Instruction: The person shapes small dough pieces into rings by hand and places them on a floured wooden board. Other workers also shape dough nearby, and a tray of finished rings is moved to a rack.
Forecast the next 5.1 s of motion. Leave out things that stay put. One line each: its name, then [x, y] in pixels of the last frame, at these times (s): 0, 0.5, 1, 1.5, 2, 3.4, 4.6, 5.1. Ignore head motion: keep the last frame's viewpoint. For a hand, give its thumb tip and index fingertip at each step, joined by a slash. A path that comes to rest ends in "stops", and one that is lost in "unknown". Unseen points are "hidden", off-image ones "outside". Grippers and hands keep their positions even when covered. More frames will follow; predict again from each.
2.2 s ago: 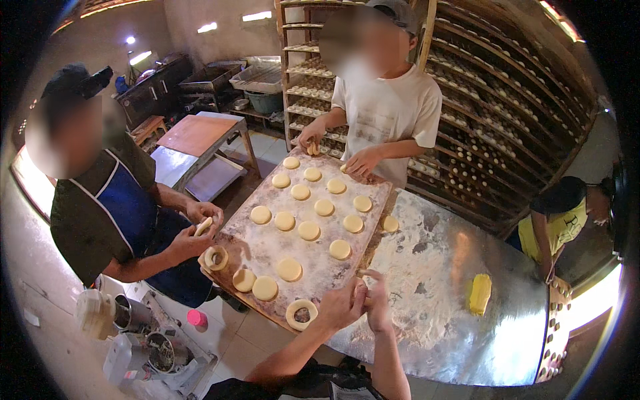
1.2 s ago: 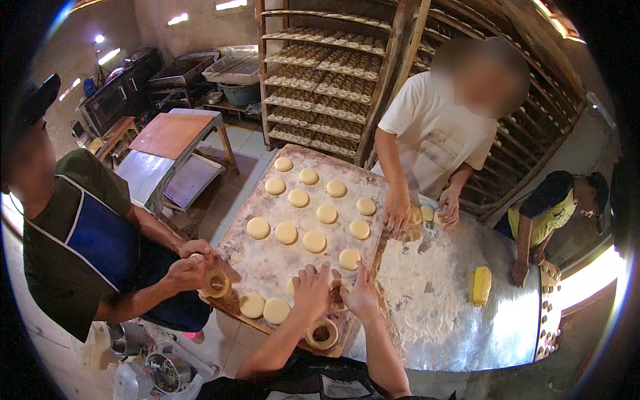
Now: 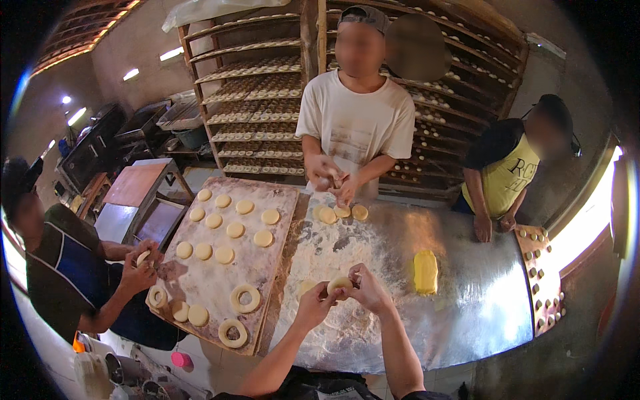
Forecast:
dough piece: [340, 286] [329, 297] [308, 303] [278, 286] [269, 275] [259, 265] stops
dough piece: [307, 289] [307, 289] [307, 289] hidden hidden [303, 294] [306, 306] [254, 303]
left hand: [338, 291]/[335, 290] [323, 294]/[318, 272] [296, 290]/[296, 282] [262, 275]/[266, 274] [265, 264]/[266, 264] [285, 283]/[279, 273] [308, 298]/[295, 285] [255, 290]/[255, 287]
right hand: [343, 291]/[351, 277] [353, 294]/[338, 274] [343, 279]/[310, 262] [288, 268]/[285, 256] [278, 259]/[280, 245] [307, 294]/[319, 282] [324, 290]/[310, 276] [267, 289]/[253, 278]

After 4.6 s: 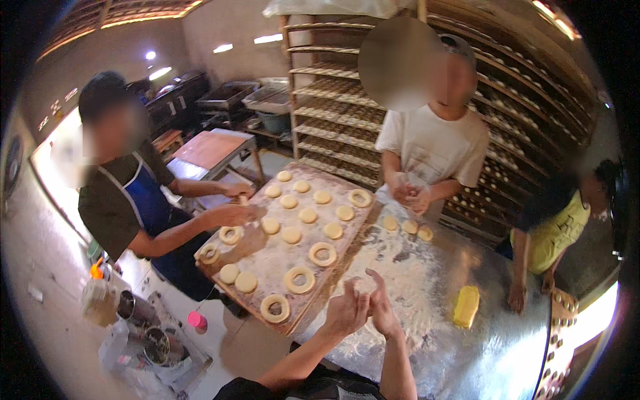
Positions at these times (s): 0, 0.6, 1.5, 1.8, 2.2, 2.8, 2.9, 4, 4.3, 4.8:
dough piece: [364, 298] [320, 284] [276, 263] stops
dough piece: [291, 234] [291, 234] [291, 234] [291, 234] [292, 245] [408, 320] [408, 320] [339, 277] [324, 268] [307, 232]
dough piece: [246, 282] [246, 282] [246, 282] [246, 282] [250, 284] [369, 317] [372, 319] stops
left hand: [364, 293]/[356, 279] [317, 272]/[317, 270] [276, 246]/[262, 235] [273, 261]/[263, 245] [258, 290]/[254, 282] [368, 319]/[371, 311] [376, 317]/[377, 307] [336, 274]/[335, 268] [307, 248]/[311, 249] [303, 225]/[307, 226]
right hand: [383, 290]/[371, 275] [332, 274]/[319, 261] [289, 245]/[310, 229] [288, 260]/[304, 239] [291, 247]/[299, 235] [410, 319]/[416, 313] [408, 318]/[415, 312] [350, 265]/[345, 255] [329, 246]/[330, 238] [312, 224]/[305, 213]

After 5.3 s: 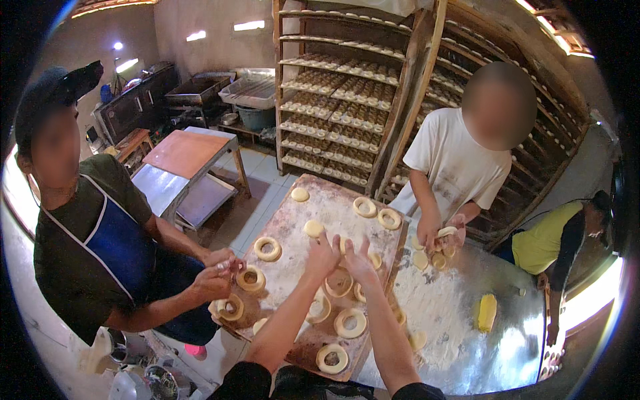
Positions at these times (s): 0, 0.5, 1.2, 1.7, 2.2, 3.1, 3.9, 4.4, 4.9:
dough piece: [416, 340] [416, 340] [430, 334] [442, 340] [431, 345] [354, 341] [311, 327] [298, 341] [299, 344]
left hand: [336, 240]/[325, 232] [327, 279]/[320, 255] [424, 338]/[419, 335] [441, 346]/[440, 337] [430, 342]/[430, 328] [344, 328]/[342, 326] [298, 312]/[289, 309] [291, 343]/[274, 319] [273, 328]/[266, 324]
right hand: [349, 245]/[360, 237] [370, 294]/[386, 274] [430, 340]/[442, 322] [441, 334]/[458, 313] [444, 329]/[434, 320] [344, 329]/[335, 316] [308, 309]/[313, 295] [304, 337]/[312, 309] [365, 262]/[378, 251]

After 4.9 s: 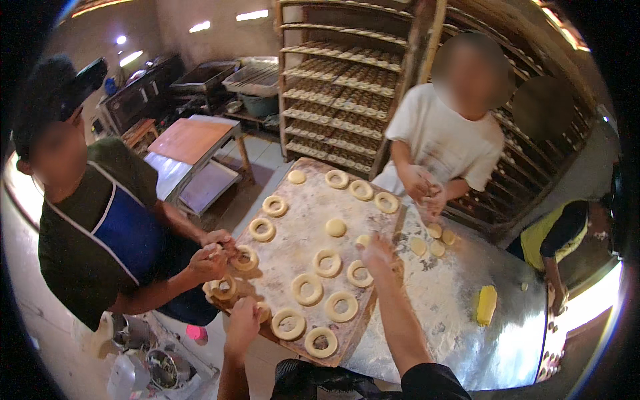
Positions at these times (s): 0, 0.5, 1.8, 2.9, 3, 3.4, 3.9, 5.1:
dough piece: [365, 242] [420, 291] [416, 318] [292, 293] [287, 296] [252, 306] stops
dough piece: [260, 312] [399, 335] hidden [391, 335] stops
dough piece: [389, 304] [389, 304] [389, 304] [389, 304] [389, 304] [389, 304] [389, 304] [433, 324]
left hand: [263, 309]/[257, 304] [399, 333]/[404, 319] [414, 322]/[413, 311] [288, 284]/[290, 284] [273, 283]/[276, 281] [242, 285]/[231, 279] [249, 307]/[224, 293] [428, 321]/[427, 305]
right hand: [361, 246]/[374, 235] [419, 289]/[423, 278] [426, 318]/[418, 298] [304, 272]/[291, 263] [288, 271]/[279, 261] [252, 275]/[262, 253] [269, 302]/[276, 275] [444, 325]/[440, 303]

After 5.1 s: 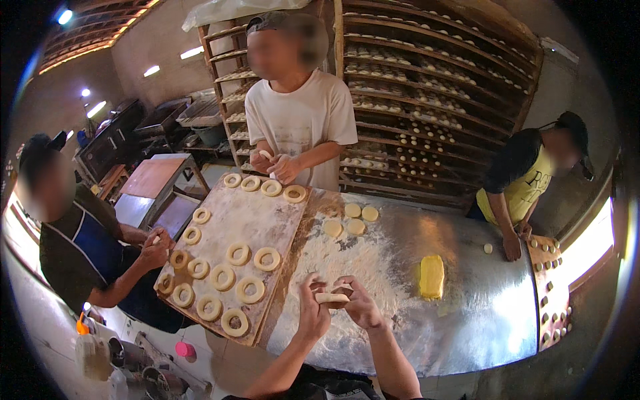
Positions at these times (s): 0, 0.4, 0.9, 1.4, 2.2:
dough piece: [332, 298] [341, 309] [303, 291] [286, 273] [287, 239]
left hand: [330, 297]/[322, 279] [331, 299]/[330, 295] [307, 286]/[305, 283] [289, 270]/[289, 267] [285, 218]/[278, 206]
right hand: [346, 299]/[339, 277] [339, 294]/[330, 280] [317, 282]/[310, 273] [299, 268]/[294, 258] [303, 221]/[318, 220]

